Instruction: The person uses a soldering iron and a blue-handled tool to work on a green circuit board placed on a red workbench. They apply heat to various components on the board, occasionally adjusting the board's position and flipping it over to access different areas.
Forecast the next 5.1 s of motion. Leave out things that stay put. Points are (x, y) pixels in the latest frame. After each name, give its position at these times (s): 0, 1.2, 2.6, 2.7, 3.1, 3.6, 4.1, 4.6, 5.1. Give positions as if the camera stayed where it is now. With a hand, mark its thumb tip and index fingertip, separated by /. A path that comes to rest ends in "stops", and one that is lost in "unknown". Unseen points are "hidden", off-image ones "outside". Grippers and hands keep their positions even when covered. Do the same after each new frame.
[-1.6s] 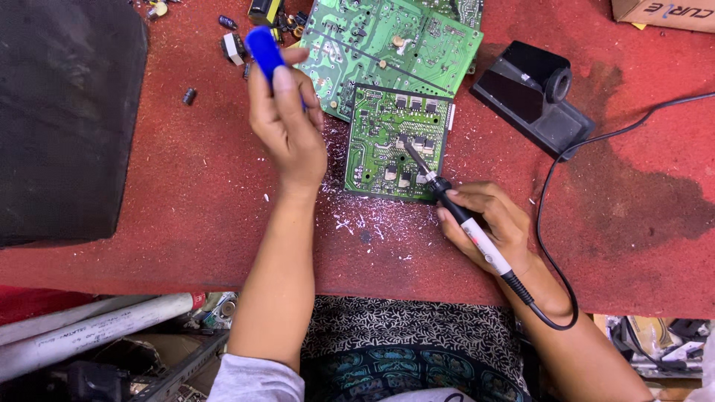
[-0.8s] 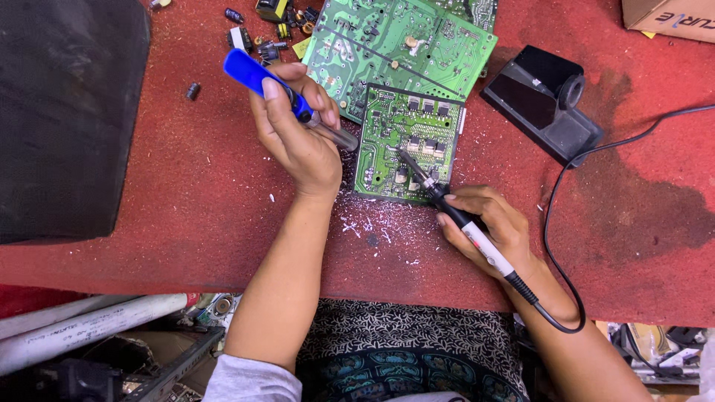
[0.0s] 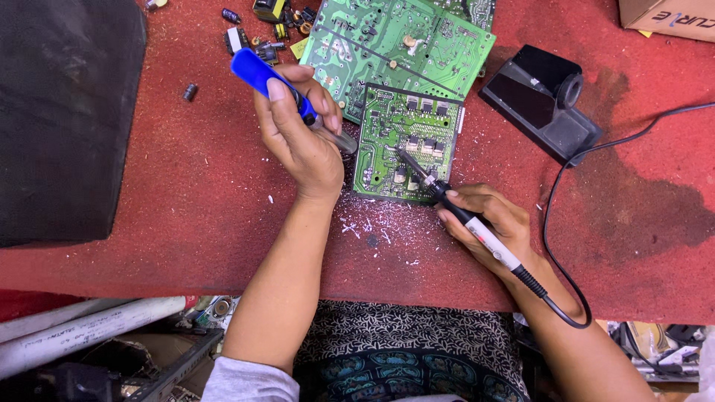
black and white soldering iron: (464, 218) (462, 217) (465, 214) (465, 214) (466, 214) (480, 202) stops
blue desoldering pump: (298, 105) (304, 105) (308, 104) (308, 104) (312, 104) (318, 104) stops
left hand: (274, 87)/(305, 77) (281, 88)/(313, 80) (288, 89)/(321, 80) (289, 89)/(322, 80) (293, 87)/(326, 80) (304, 89)/(334, 82) stops
right hand: (441, 216)/(453, 202) (440, 216)/(452, 201) (442, 215)/(453, 199) (442, 215)/(454, 199) (444, 214)/(455, 198) (456, 207)/(465, 183) (456, 207)/(462, 189) stops

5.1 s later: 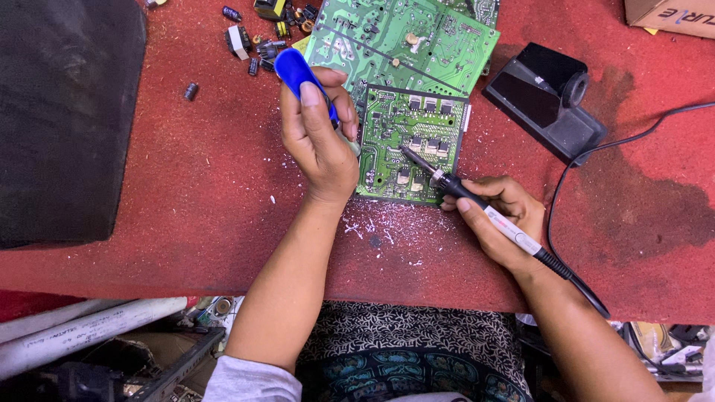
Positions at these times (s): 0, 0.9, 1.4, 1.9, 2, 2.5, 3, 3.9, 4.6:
black and white soldering iron: (480, 205) (478, 205) (476, 207) (473, 207) (474, 208) (484, 209) (509, 209) (474, 220) (465, 218)
blue desoldering pump: (321, 104) (321, 105) (311, 106) (306, 119) (322, 118) (352, 115) (485, 127) (282, 86) (298, 96)
left hand: (307, 89)/(340, 82) (307, 90)/(338, 84) (294, 92)/(323, 82) (318, 106)/(293, 76) (332, 107)/(307, 75) (365, 104)/(349, 74) (475, 136)/(489, 90) (273, 60)/(238, 14) (280, 82)/(274, 42)
right hand: (460, 204)/(466, 192) (457, 205)/(465, 191) (457, 208)/(465, 193) (454, 212)/(461, 191) (454, 212)/(461, 191) (463, 209)/(473, 190) (486, 202)/(500, 187) (451, 220)/(465, 202) (443, 222)/(454, 199)

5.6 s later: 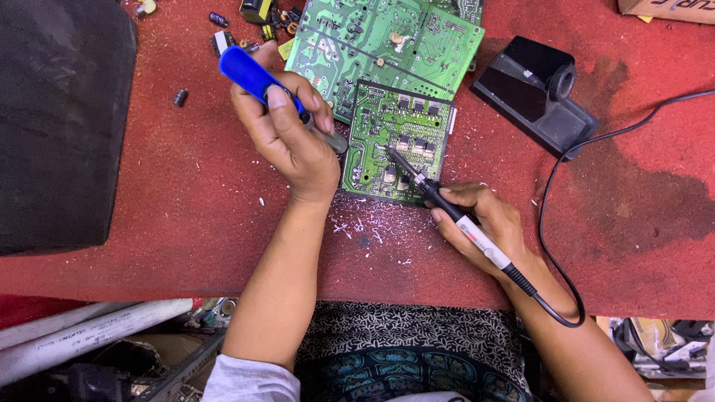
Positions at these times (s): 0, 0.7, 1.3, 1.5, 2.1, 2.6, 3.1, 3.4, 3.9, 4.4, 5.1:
black and white soldering iron: (457, 216) (457, 213) (461, 210) (459, 211) (456, 216) (476, 214) (439, 218) (438, 197) (500, 109) (469, 137) (474, 145)
blue desoldering pump: (287, 103) (291, 103) (295, 102) (295, 102) (310, 107) (396, 104) (239, 92) (245, 121) (319, 149) (334, 143) (340, 151)
left hand: (274, 90)/(270, 53) (279, 92)/(278, 55) (286, 94)/(286, 59) (284, 92)/(285, 58) (309, 99)/(288, 59) (412, 117)/(402, 64) (248, 69)/(187, 34) (274, 95)/(261, 77) (359, 157)/(352, 142) (361, 136)/(355, 130) (363, 142)/(359, 132)
right hand: (437, 218)/(448, 196) (438, 216)/(450, 195) (440, 213)/(451, 194) (439, 214)/(450, 194) (436, 218)/(447, 198) (453, 210)/(468, 196) (410, 223)/(410, 197) (438, 194)/(414, 176) (453, 98)/(453, 82) (397, 173)/(440, 112) (405, 174)/(446, 121)

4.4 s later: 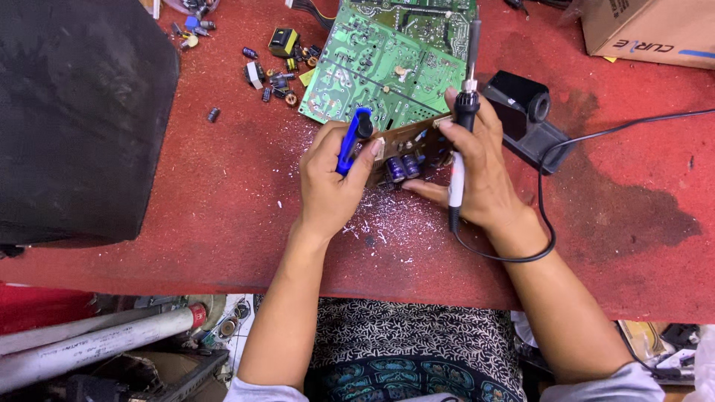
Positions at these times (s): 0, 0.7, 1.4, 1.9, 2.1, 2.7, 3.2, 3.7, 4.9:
black and white soldering iron: (461, 143) (466, 151) (497, 154) (485, 147) (489, 152) (490, 164) (485, 180) (504, 188) (490, 186)
blue desoldering pump: (351, 147) (356, 153) (336, 185) (314, 158) (317, 143) (305, 140) stops
small green circuit board: (411, 148) (414, 150) (438, 172) (425, 157) (428, 162) (418, 175) (410, 187) (426, 191) (388, 162)
left hand: (373, 141)/(369, 136) (375, 145)/(372, 137) (376, 175)/(353, 152) (315, 141)/(290, 124) (324, 131)/(281, 104) (408, 192)/(361, 146) (405, 210)/(373, 155) (416, 217)/(380, 144) (376, 178)/(327, 110)
right hand: (402, 176)/(438, 121) (409, 178)/(442, 129) (413, 195)/(501, 128) (405, 183)/(487, 121) (408, 188)/(489, 128) (441, 186)/(487, 143) (467, 202)/(476, 157) (499, 203)/(499, 168) (519, 184)/(476, 155)

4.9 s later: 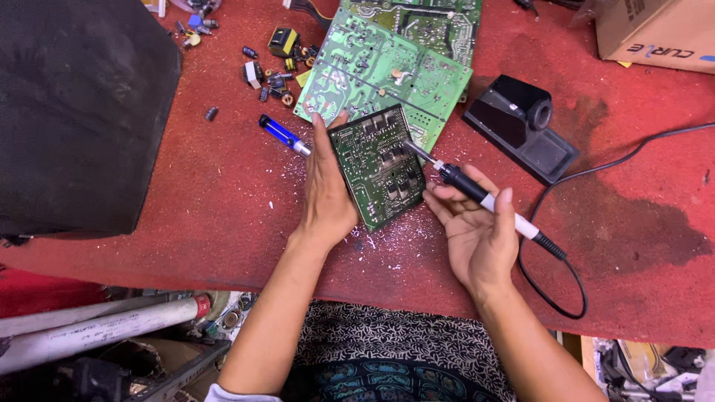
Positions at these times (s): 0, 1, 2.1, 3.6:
black and white soldering iron: (481, 197) (443, 213) (463, 201) (452, 216)
small green circuit board: (379, 168) (363, 173) stops
left hand: (367, 183)/(315, 114) (359, 191)/(298, 122) (349, 198)/(303, 137) (354, 198)/(292, 131)
right hand: (511, 196)/(469, 164) (408, 217)/(439, 182) (460, 193)/(439, 177) (436, 207)/(431, 193)

